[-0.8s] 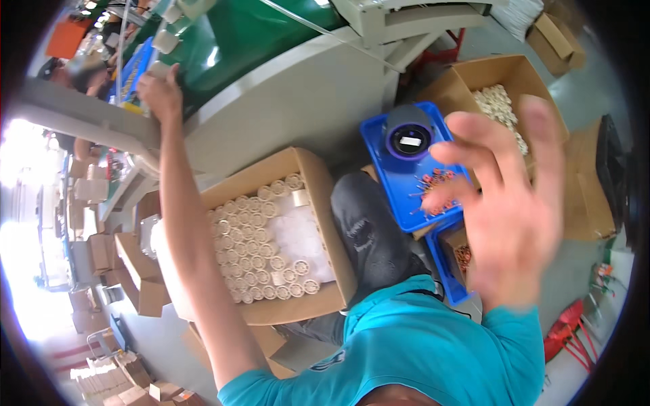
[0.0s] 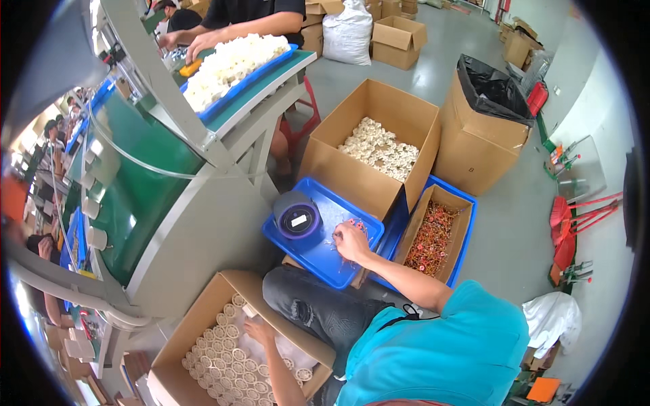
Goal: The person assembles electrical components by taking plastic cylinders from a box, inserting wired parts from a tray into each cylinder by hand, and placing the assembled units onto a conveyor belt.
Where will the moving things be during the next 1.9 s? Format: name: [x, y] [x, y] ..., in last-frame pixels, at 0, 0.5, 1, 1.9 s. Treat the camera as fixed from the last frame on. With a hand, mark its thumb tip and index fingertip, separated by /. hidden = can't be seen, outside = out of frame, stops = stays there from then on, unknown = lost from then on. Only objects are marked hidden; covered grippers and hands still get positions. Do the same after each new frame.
white plastic cylinder: [250, 311] [236, 328] [218, 345] [231, 341]
small orange wired part: hidden [342, 215] [273, 278] [292, 329]
left hand: [264, 314]/[245, 317] [251, 327]/[238, 321] [231, 330]/[223, 326] [217, 336]/[224, 325]
right hand: [338, 238]/[336, 234] [349, 218]/[348, 211] [289, 279]/[283, 274] [307, 327]/[300, 321]

